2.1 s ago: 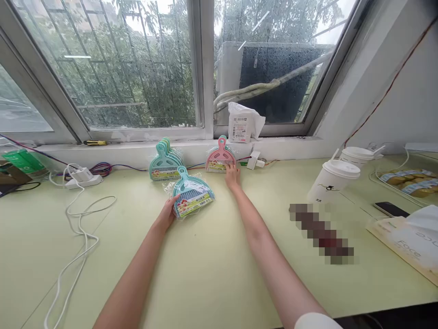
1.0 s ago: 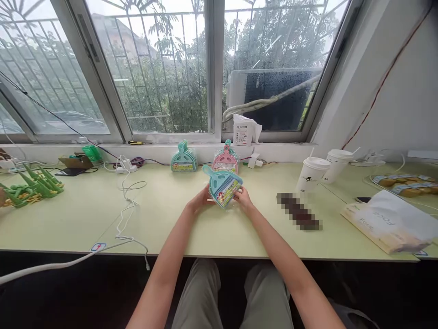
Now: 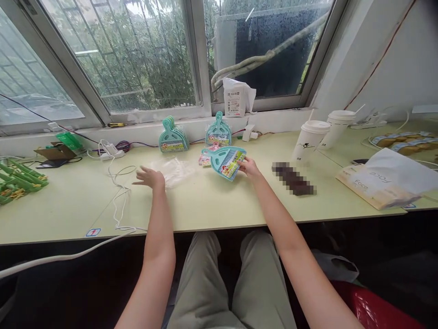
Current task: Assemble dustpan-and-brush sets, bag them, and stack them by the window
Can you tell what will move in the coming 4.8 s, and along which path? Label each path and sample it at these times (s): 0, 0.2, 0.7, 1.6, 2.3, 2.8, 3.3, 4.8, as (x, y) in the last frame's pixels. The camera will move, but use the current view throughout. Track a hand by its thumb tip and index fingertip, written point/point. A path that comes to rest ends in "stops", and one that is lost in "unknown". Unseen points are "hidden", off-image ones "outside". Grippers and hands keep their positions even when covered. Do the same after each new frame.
teal dustpan: (227, 161) (238, 151) (247, 148) (244, 151) (244, 150) (239, 152) (238, 151) hidden
teal brush with blue bristles: (226, 160) (237, 150) (247, 147) (244, 149) (244, 148) (239, 150) (237, 150) hidden
colorful label card: (233, 165) (241, 157) (250, 155) (246, 156) (247, 156) (242, 157) (241, 156) (254, 155)
clear plastic bag: (171, 172) (159, 172) stops
pink dustpan-and-brush set: (208, 158) (208, 158) (218, 150) (214, 153) (216, 145) (218, 129) (218, 128) (218, 132)
left hand: (159, 170)/(154, 165) (188, 162)/(187, 155) (212, 161)/(213, 162) (206, 164)/(204, 153) (211, 157)/(203, 149) (215, 141)/(207, 133) (217, 142)/(205, 132) unknown
right hand: (234, 162)/(238, 158) (244, 156)/(248, 153) (252, 155)/(256, 153) (249, 156)/(253, 152) (250, 155)/(254, 152) (246, 153)/(250, 152) (245, 153)/(249, 152) (246, 156)/(243, 159)

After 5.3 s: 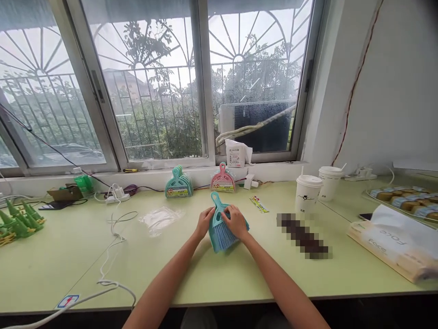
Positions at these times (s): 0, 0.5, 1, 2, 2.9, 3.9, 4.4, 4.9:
teal dustpan: (223, 230) (204, 228) (223, 224) (239, 226) (213, 204) (208, 206) (210, 207) (220, 210)
teal brush with blue bristles: (222, 224) (254, 229) (247, 222) (240, 225) (214, 205) (209, 207) (211, 208) (222, 212)
colorful label card: (259, 205) (259, 205) (259, 205) (259, 205) (254, 204) (246, 217) (242, 218) (236, 207)
left hand: (215, 209)/(219, 214) (196, 213)/(196, 217) (209, 220)/(207, 225) (217, 224)/(225, 224) (209, 208)/(208, 202) (202, 209)/(201, 203) (205, 209)/(203, 203) (219, 210)/(216, 205)
right hand: (224, 210)/(225, 215) (249, 214)/(251, 218) (242, 215)/(244, 214) (230, 223)/(230, 223) (254, 212)/(256, 209) (248, 219)/(244, 215) (243, 219)/(242, 217) (238, 203)/(239, 203)

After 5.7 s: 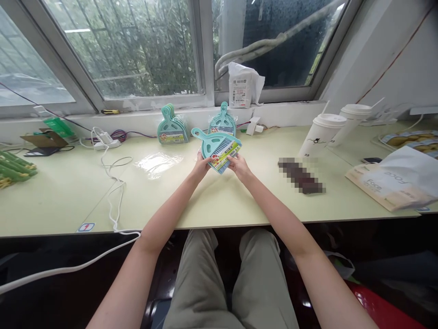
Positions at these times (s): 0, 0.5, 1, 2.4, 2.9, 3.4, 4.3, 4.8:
teal dustpan: (220, 150) (224, 150) (224, 154) (224, 154) (225, 147) (220, 153) (217, 155) (225, 142)
teal brush with blue bristles: (219, 148) (223, 148) (222, 152) (223, 153) (224, 145) (218, 151) (215, 153) (224, 140)
clear plastic bag: (158, 164) (158, 164) (158, 160) (183, 143) (185, 136) (198, 147) (198, 145) (218, 136)
left hand: (216, 159)/(211, 146) (180, 154)/(178, 153) (172, 163)/(174, 160) (193, 155)/(201, 147) (196, 145)/(172, 138) (196, 148)/(191, 143) (201, 146)/(175, 140) (220, 152)/(221, 147)

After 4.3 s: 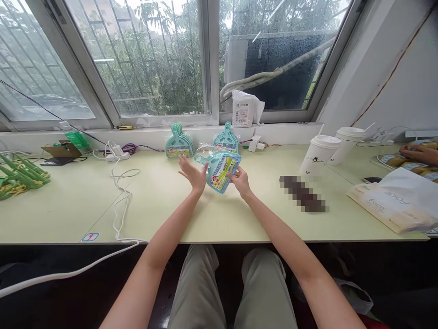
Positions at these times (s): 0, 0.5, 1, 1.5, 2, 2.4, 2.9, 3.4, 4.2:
teal dustpan: (221, 170) (229, 158) (229, 157) (226, 156) (228, 153) (226, 156) (229, 155) (233, 158) (232, 152)
teal brush with blue bristles: (219, 168) (229, 156) (229, 155) (225, 154) (228, 152) (225, 154) (228, 153) (232, 157) (232, 151)
colorful label card: (225, 175) (233, 166) (234, 164) (230, 165) (231, 164) (230, 165) (232, 165) (234, 170) (233, 163)
clear plastic bag: (205, 161) (223, 153) (223, 152) (219, 153) (225, 152) (223, 154) (225, 153) (230, 155) (232, 153)
left hand: (206, 161)/(183, 155) (224, 167)/(226, 163) (227, 170)/(206, 154) (216, 168)/(200, 159) (218, 165)/(206, 158) (225, 167)/(207, 152) (223, 169)/(219, 162) (227, 174)/(223, 161) (215, 164)/(225, 161)
right hand: (225, 173)/(229, 169) (235, 167)/(237, 164) (233, 166)/(236, 165) (230, 168)/(233, 166) (230, 167)/(234, 165) (231, 167)/(235, 164) (232, 166)/(239, 159) (247, 161)/(247, 161) (238, 163)/(240, 160)

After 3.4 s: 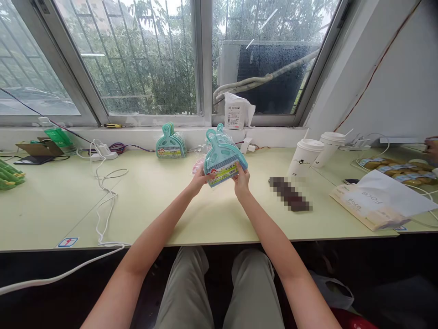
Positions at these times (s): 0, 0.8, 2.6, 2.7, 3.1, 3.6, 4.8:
teal dustpan: (223, 159) (223, 153) (207, 158) (214, 155) (212, 157) (222, 153) (210, 164)
teal brush with blue bristles: (222, 158) (222, 152) (207, 156) (214, 154) (211, 156) (221, 151) (209, 163)
colorful label card: (224, 171) (223, 164) (211, 169) (216, 167) (215, 168) (223, 163) (212, 170)
clear plastic bag: (220, 156) (221, 154) (208, 160) (214, 157) (212, 160) (222, 155) (210, 167)
left hand: (217, 175)/(213, 162) (205, 165)/(216, 162) unknown
right hand: (237, 162)/(238, 163) (228, 164)/(231, 162) (216, 171)/(217, 167) (221, 168)/(222, 164) (220, 168)/(221, 164) (227, 166)/(229, 160) (229, 170)/(226, 170)

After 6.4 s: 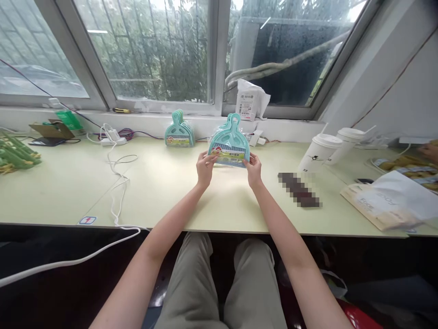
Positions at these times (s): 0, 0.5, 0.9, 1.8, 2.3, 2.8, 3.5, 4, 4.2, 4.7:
teal dustpan: (229, 145) (212, 137) (176, 139) (176, 136) stops
teal brush with blue bristles: (229, 144) (212, 136) (176, 139) (176, 136) stops
colorful label card: (229, 156) (210, 148) (178, 150) (177, 144) stops
clear plastic bag: (229, 147) (212, 139) (177, 140) (177, 137) stops
pink dustpan-and-brush set: (213, 156) (213, 156) (213, 156) (213, 156) (217, 156) (218, 156) (224, 155) (225, 154) (223, 156) (229, 165)
left hand: (217, 157)/(219, 156) (194, 147)/(188, 137) (167, 152)/(167, 152) (168, 143)/(153, 134) (171, 135)/(168, 132) (176, 143)/(175, 133) (212, 153)/(215, 156) (218, 157)/(216, 156) (217, 162)/(214, 156) (211, 156)/(215, 158)
right hand: (243, 158)/(247, 153) (222, 151)/(228, 146) (195, 151)/(193, 145) (210, 141)/(212, 140) (230, 157)/(233, 159) (233, 157)/(231, 159) (238, 153)/(237, 153) (234, 165)/(231, 161) (232, 165)/(233, 162) (236, 165)/(241, 164)

